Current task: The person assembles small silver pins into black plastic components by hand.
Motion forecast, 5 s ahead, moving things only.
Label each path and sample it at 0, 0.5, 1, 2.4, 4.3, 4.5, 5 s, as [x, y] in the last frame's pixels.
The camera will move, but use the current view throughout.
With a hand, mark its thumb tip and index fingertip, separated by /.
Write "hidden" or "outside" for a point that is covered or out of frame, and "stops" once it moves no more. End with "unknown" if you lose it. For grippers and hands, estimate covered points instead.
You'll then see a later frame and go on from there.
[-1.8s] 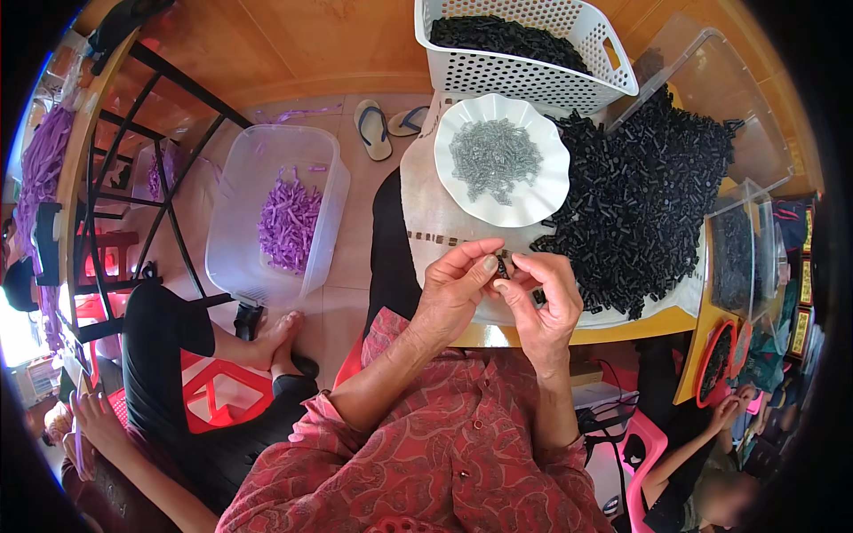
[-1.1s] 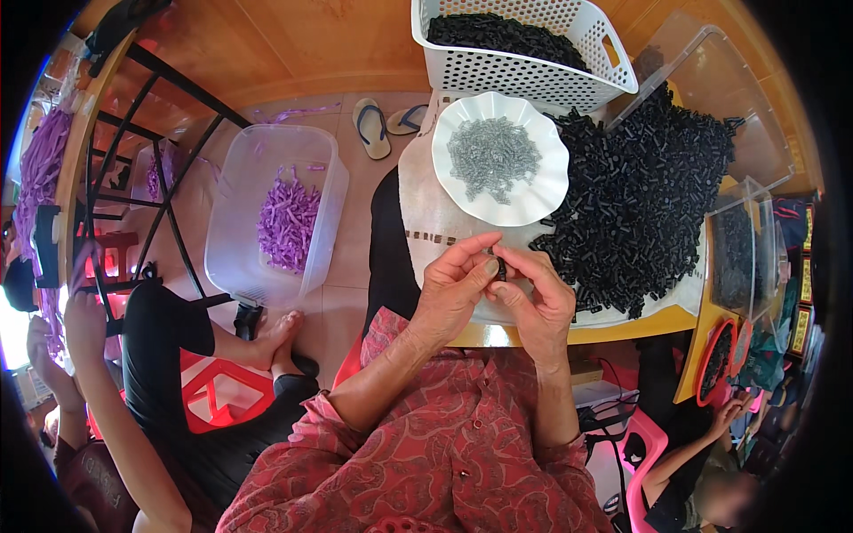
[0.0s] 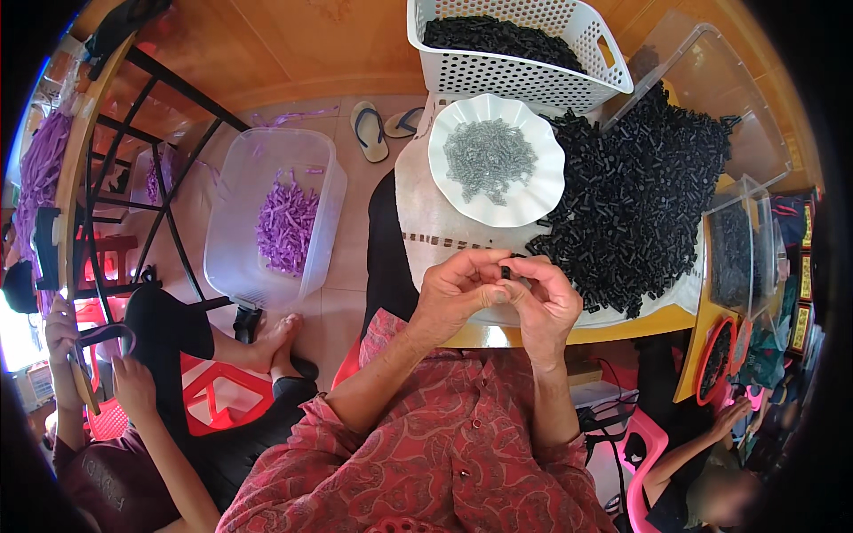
left hand: [502, 294]/[504, 251] [504, 289]/[506, 241] [494, 252]/[498, 234] [519, 307]/[522, 293] [513, 336]/[512, 333] stops
right hand: [502, 285]/[513, 262] [505, 286]/[517, 258] [520, 292]/[530, 263] [567, 310]/[569, 297] [572, 306]/[575, 299] [562, 306]/[566, 298] [552, 300]/[556, 291]

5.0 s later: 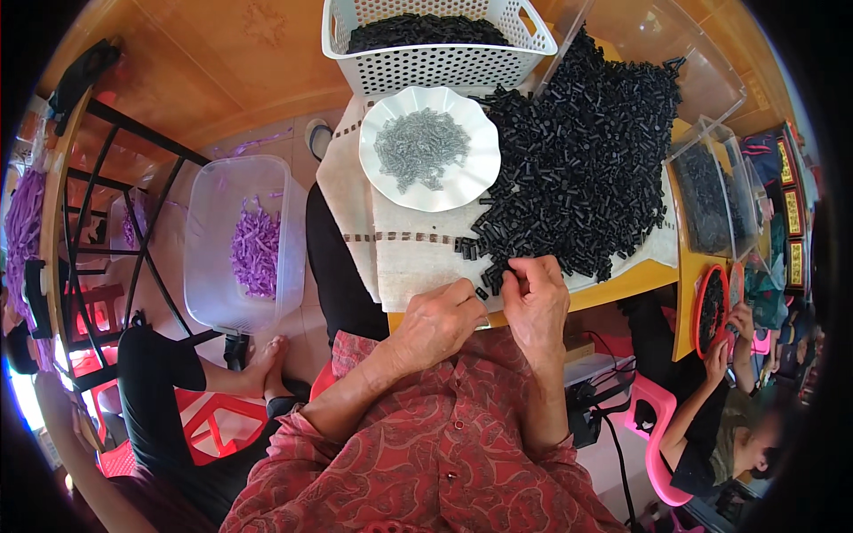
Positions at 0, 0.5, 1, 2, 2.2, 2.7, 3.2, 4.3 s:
black plastic component: hidden hidden [514, 270] [479, 266] [470, 266] [459, 267] [447, 258] [449, 250]
left hand: [477, 318]/[476, 316] [478, 317]/[477, 316] [480, 318]/[478, 316] [460, 276]/[467, 262] [456, 276]/[465, 261] [444, 268]/[456, 254] [435, 261]/[444, 247] [432, 254]/[443, 239]
right hand: [513, 277]/[515, 267] [523, 274]/[526, 266] [510, 272]/[516, 260] [488, 275]/[493, 257] [478, 275]/[485, 254] [475, 274]/[477, 255] [464, 256]/[464, 246] [464, 212]/[461, 203]

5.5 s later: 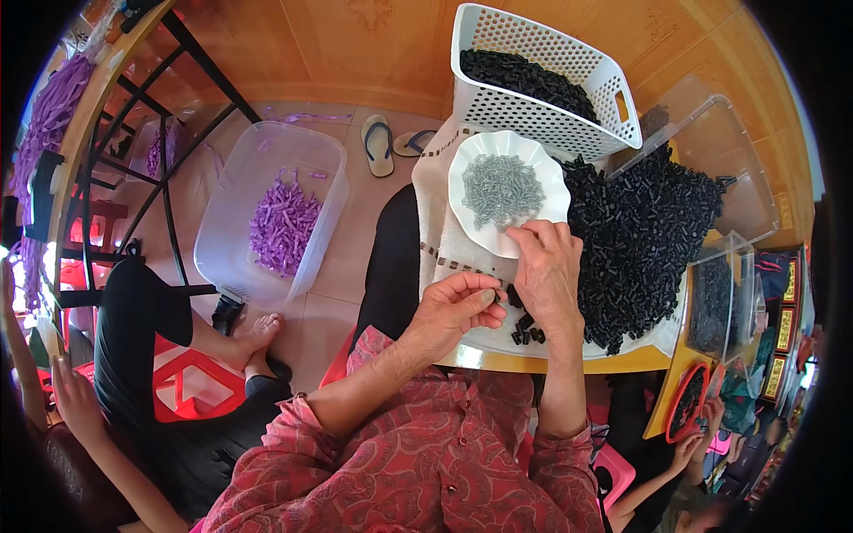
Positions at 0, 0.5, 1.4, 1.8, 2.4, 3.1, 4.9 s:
black plastic component: [501, 293] [502, 294] [490, 286] [489, 285] [492, 289] [485, 287] [498, 304]
small silver pin: hidden hidden [516, 271] [499, 291] [496, 293] hidden hidden
right hand: [529, 254]/[517, 233] [519, 254]/[509, 234] [521, 270]/[524, 268] [505, 301]/[511, 296] [500, 302]/[508, 298] [539, 300]/[540, 299] [541, 334]/[547, 329]

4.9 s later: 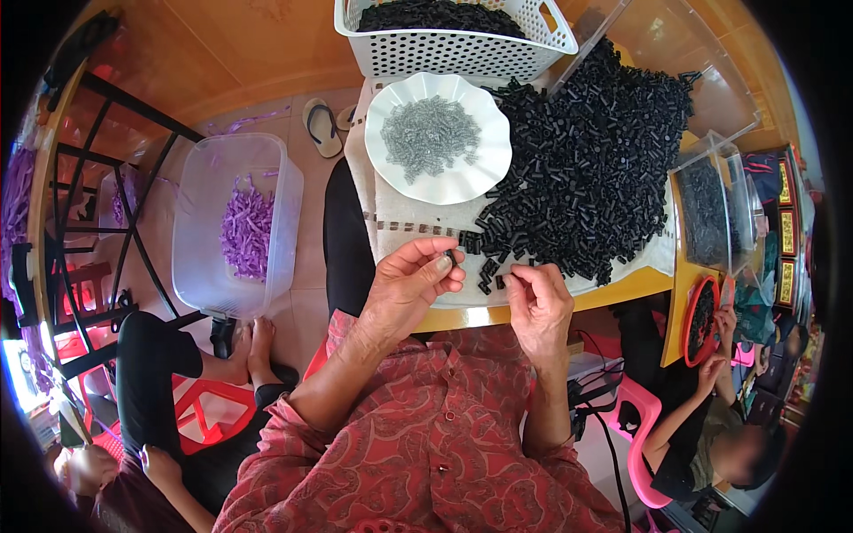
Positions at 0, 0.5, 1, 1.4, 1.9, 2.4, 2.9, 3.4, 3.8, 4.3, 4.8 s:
small black plastic insert: hidden hidden [520, 249] [492, 264] [472, 261] [462, 264] [458, 265] [456, 262] [452, 260] stops
right hand: [514, 279]/[518, 271] [525, 262]/[532, 254] [524, 260]/[527, 250] [500, 276]/[499, 261] [481, 275]/[482, 257] [471, 277]/[470, 266] [466, 276]/[466, 267] [464, 274]/[462, 262] [462, 272]/[459, 261] stops

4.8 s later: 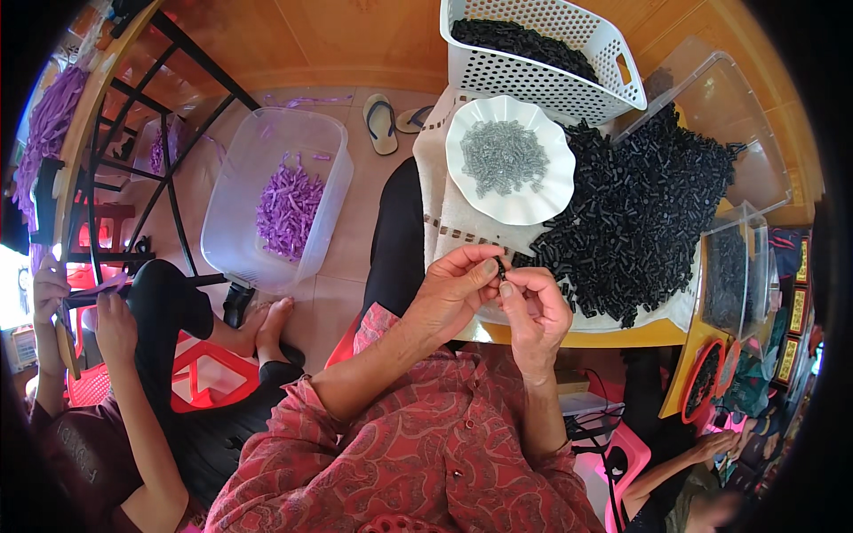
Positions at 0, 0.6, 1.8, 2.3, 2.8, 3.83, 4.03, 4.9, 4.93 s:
black plastic component: [500, 266] [500, 266] [500, 264] [496, 264] [497, 264] [504, 276] [505, 280] [514, 277] [514, 277]
left hand: [488, 265]/[498, 252] [488, 266]/[498, 253] [485, 267]/[495, 253] [483, 264]/[495, 250] [484, 263]/[496, 250] [491, 275]/[500, 260] [495, 277]/[507, 259] [509, 306]/[519, 253] [510, 307]/[519, 254]
right hand: [508, 288]/[510, 279] [506, 285]/[511, 277] [504, 282]/[510, 277] [505, 283]/[508, 274] [505, 282]/[508, 275] [504, 293]/[525, 278] [506, 293]/[528, 265] stops

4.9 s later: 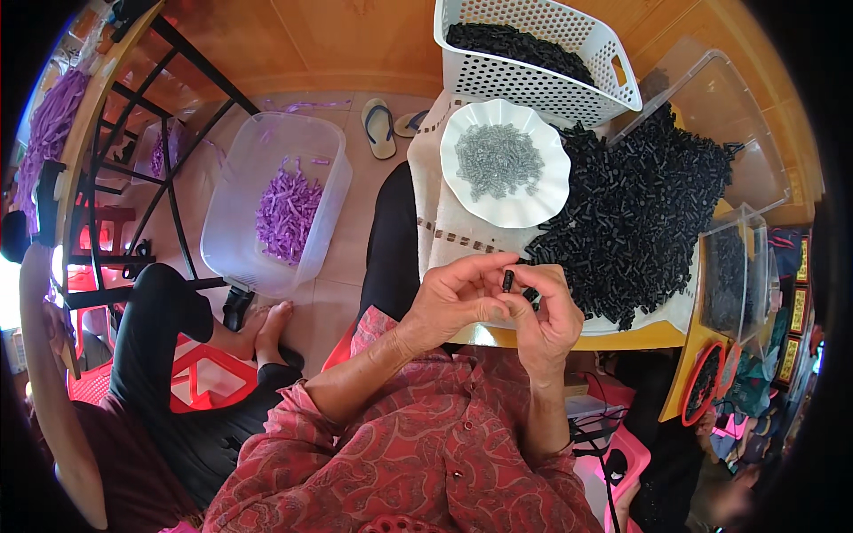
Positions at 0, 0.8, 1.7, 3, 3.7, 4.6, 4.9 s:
left hand: [503, 310]/[513, 257] [502, 304]/[512, 254] [524, 95]/[529, 95] [497, 281]/[508, 271] [500, 286]/[508, 277] [510, 293]/[523, 284] [507, 292]/[517, 286]
right hand: [503, 294]/[520, 273] [504, 292]/[520, 270] [582, 290]/[591, 277] [576, 306]/[580, 300] [565, 302]/[571, 300] [534, 299]/[541, 291] [524, 302]/[530, 291]

